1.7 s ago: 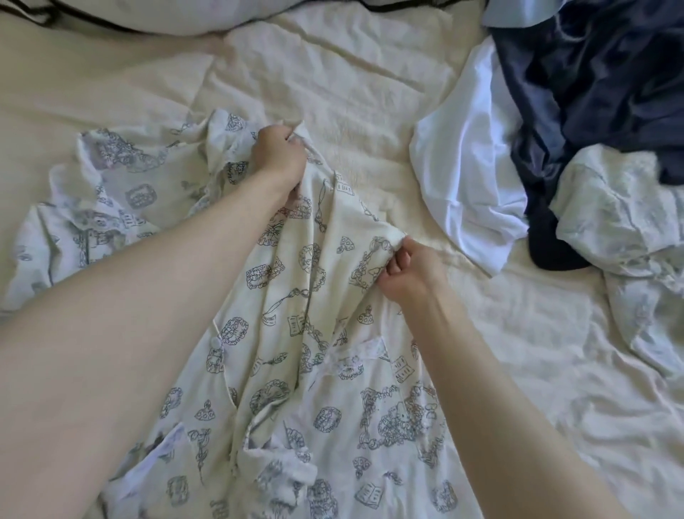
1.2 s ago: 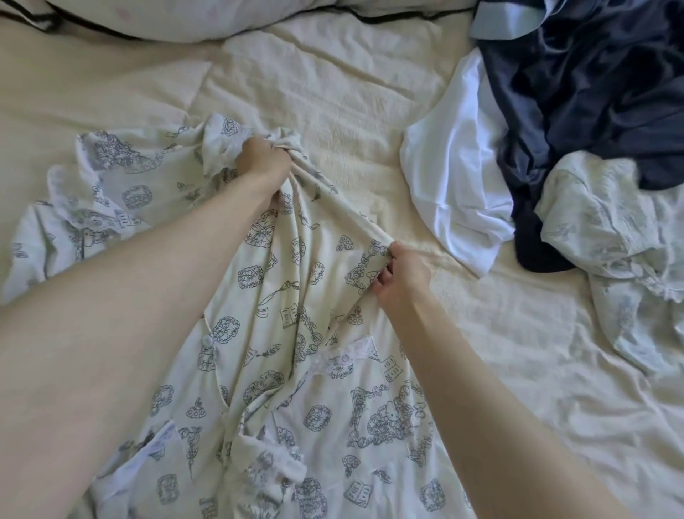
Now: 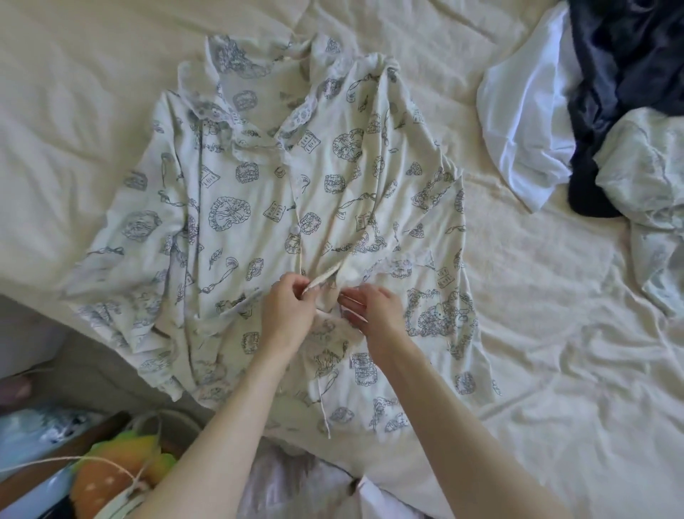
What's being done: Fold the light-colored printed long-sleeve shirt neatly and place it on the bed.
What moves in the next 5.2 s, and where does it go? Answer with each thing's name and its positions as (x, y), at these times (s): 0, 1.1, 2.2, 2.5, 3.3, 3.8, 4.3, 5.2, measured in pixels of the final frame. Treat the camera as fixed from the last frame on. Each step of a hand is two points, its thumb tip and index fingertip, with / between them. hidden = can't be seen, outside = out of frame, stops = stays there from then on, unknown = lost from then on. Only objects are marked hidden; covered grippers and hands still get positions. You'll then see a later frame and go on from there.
light-colored printed long-sleeve shirt: (305, 241) (289, 243) (297, 252) (278, 256) (209, 239) (238, 254) (250, 256) (247, 276)
left hand: (313, 282)/(311, 283) (228, 332)/(227, 324) (102, 333)/(91, 314) (99, 266)/(97, 268) outside outside (73, 284)/(61, 247) (173, 362)/(183, 356)
right hand: (360, 288)/(351, 291) (267, 349)/(285, 372) (230, 326)/(234, 281) (179, 272)/(180, 230) (145, 239)/(159, 222) (88, 329)/(112, 320) (95, 310)/(84, 322) (263, 337)/(277, 334)

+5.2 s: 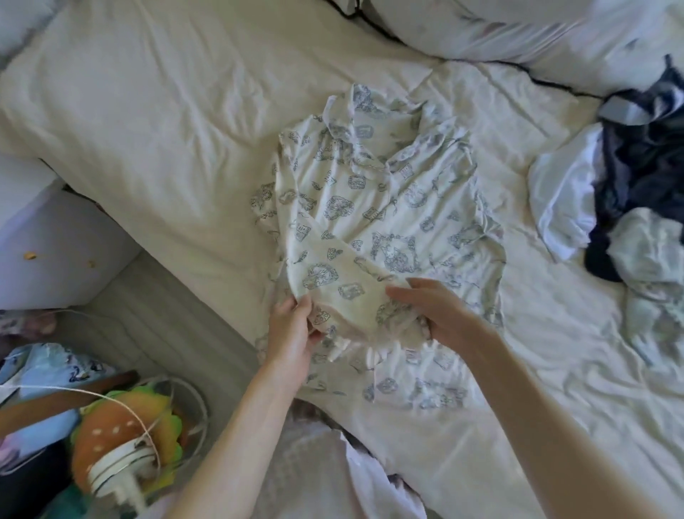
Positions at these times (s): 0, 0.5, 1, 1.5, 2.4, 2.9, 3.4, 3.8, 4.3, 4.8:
light-colored printed long-sleeve shirt: (379, 246) (411, 252) (399, 249) (402, 247) (404, 250) (406, 249) (404, 249) (409, 248) stops
left hand: (307, 296)/(321, 291) (417, 278)/(418, 275) (402, 322)/(401, 314) (394, 294)/(396, 289) (429, 307)/(428, 307) (445, 325)/(439, 331) (446, 340)/(447, 339) (455, 332)/(443, 334) (443, 341)/(443, 343) (447, 333)/(447, 341)
right hand: (382, 290)/(382, 295) (465, 327)/(459, 325) (465, 327)/(458, 336) (452, 334)/(439, 345) (465, 329)/(476, 339) (506, 306)/(497, 315) (503, 312)/(497, 319) (482, 305)/(492, 314) (503, 306)/(488, 318) (496, 302)/(495, 326)

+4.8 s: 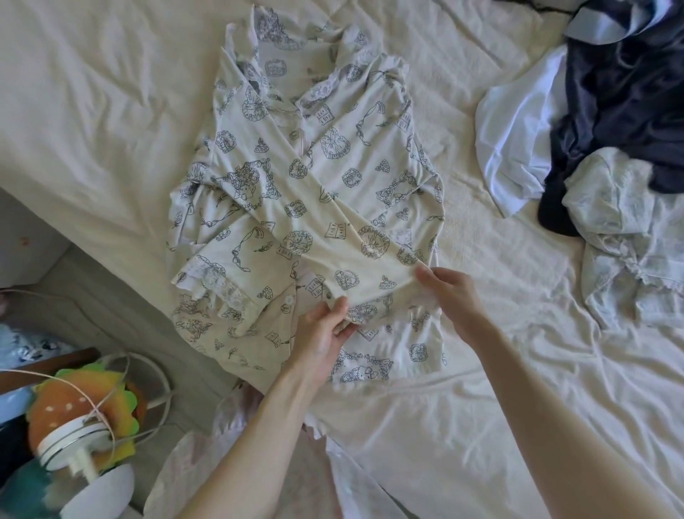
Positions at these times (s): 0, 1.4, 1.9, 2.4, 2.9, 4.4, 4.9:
light-colored printed long-sleeve shirt: (312, 205) (313, 215) (291, 206) (266, 188) (269, 189) (294, 195) (292, 182)
left hand: (349, 300)/(349, 310) (207, 201)/(209, 195) (198, 180)/(196, 174) (148, 183)/(156, 176) (159, 163)/(158, 161) (325, 185)/(322, 183) (360, 237)/(363, 221)
right hand: (415, 263)/(418, 290) (344, 168)/(344, 171) (233, 89)/(252, 102) (178, 62)/(208, 72) (180, 56)/(188, 53) (391, 271)/(397, 259) (412, 260)/(399, 283)

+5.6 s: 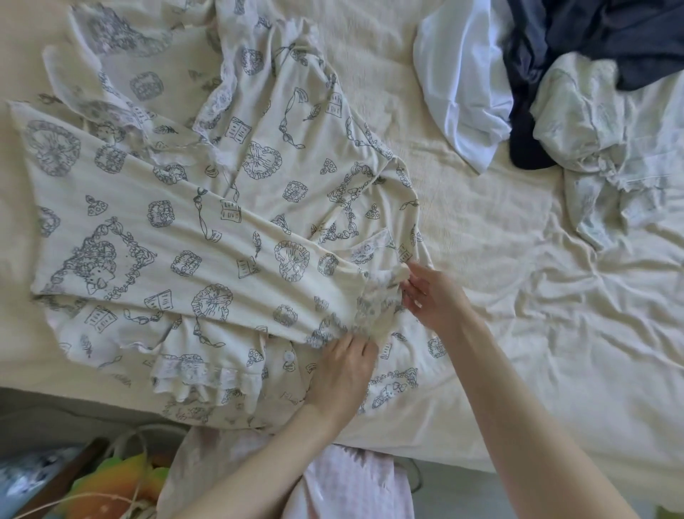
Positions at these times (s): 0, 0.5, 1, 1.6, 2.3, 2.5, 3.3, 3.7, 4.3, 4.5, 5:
light-colored printed long-sleeve shirt: (230, 230) (231, 234) (229, 238) (239, 246) (248, 277) (248, 277) (248, 287) (256, 326) (323, 446) (312, 470) (258, 345)
left hand: (353, 382)/(366, 368) (339, 401)/(356, 391) (348, 367)/(363, 369) (327, 375)/(339, 334) (250, 451)/(260, 428) (159, 431)/(138, 402) (201, 465)/(202, 465) outside/(183, 518) outside outside outside
right hand: (405, 265)/(404, 266) (400, 262)/(407, 251) (416, 265)/(414, 255) (382, 319)/(392, 277) (391, 409)/(385, 400) (399, 352)/(400, 334) (448, 350)/(457, 357) (470, 361)/(460, 357) (546, 449)/(532, 427) (556, 433)/(538, 412) (523, 216)/(507, 198)

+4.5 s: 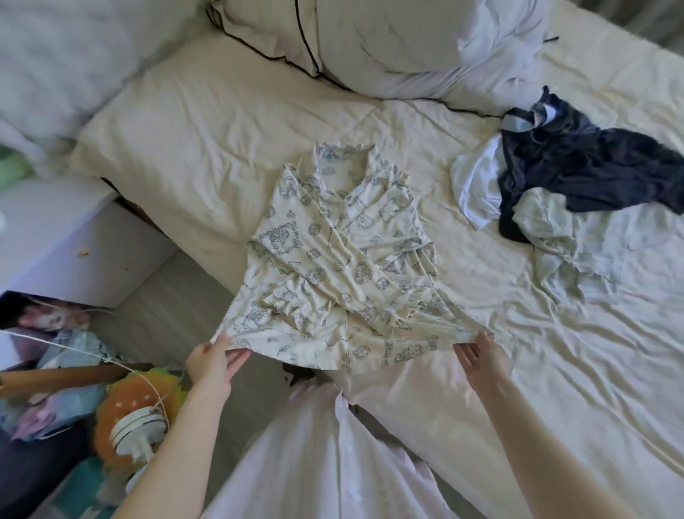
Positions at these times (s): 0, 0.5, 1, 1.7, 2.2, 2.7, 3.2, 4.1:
light-colored printed long-sleeve shirt: (344, 262) (340, 218) (337, 190) (337, 190) (339, 189) (336, 188) (337, 188) (376, 166)
left hand: (229, 338)/(224, 337) (220, 204)/(224, 206) (244, 148)/(244, 147) (333, 198)/(337, 182) (302, 167)/(299, 151) (294, 224)/(291, 216) (256, 238)/(259, 242) (398, 168)/(395, 168)
right hand: (475, 333)/(472, 334) (468, 206)/(468, 206) (441, 150)/(438, 148) (346, 196)/(344, 181) (363, 167)/(366, 153) (390, 227)/(396, 230) (332, 240)/(332, 229) (428, 203)/(415, 203)

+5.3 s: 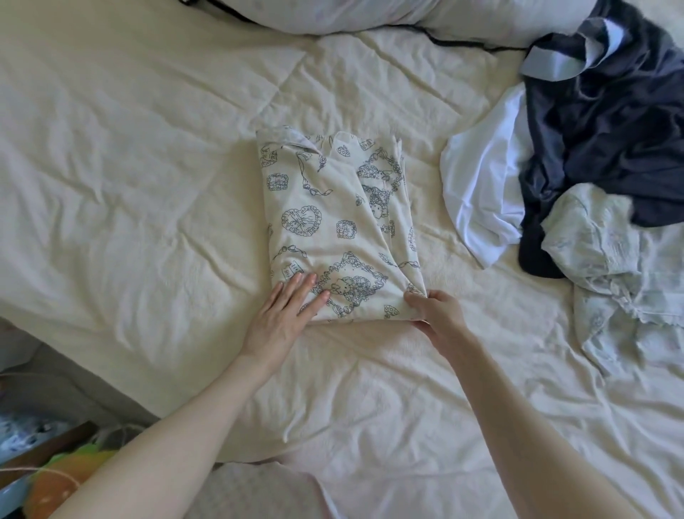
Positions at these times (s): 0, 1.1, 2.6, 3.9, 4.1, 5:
light-colored printed long-sleeve shirt: (340, 230) (334, 285) (334, 281) outside outside outside
left hand: (267, 331)/(313, 295) (262, 244)/(256, 244) (278, 269)/(269, 264) outside outside outside
right hand: (404, 297)/(408, 297) (419, 244)/(416, 247) (392, 270)/(392, 268) outside outside outside

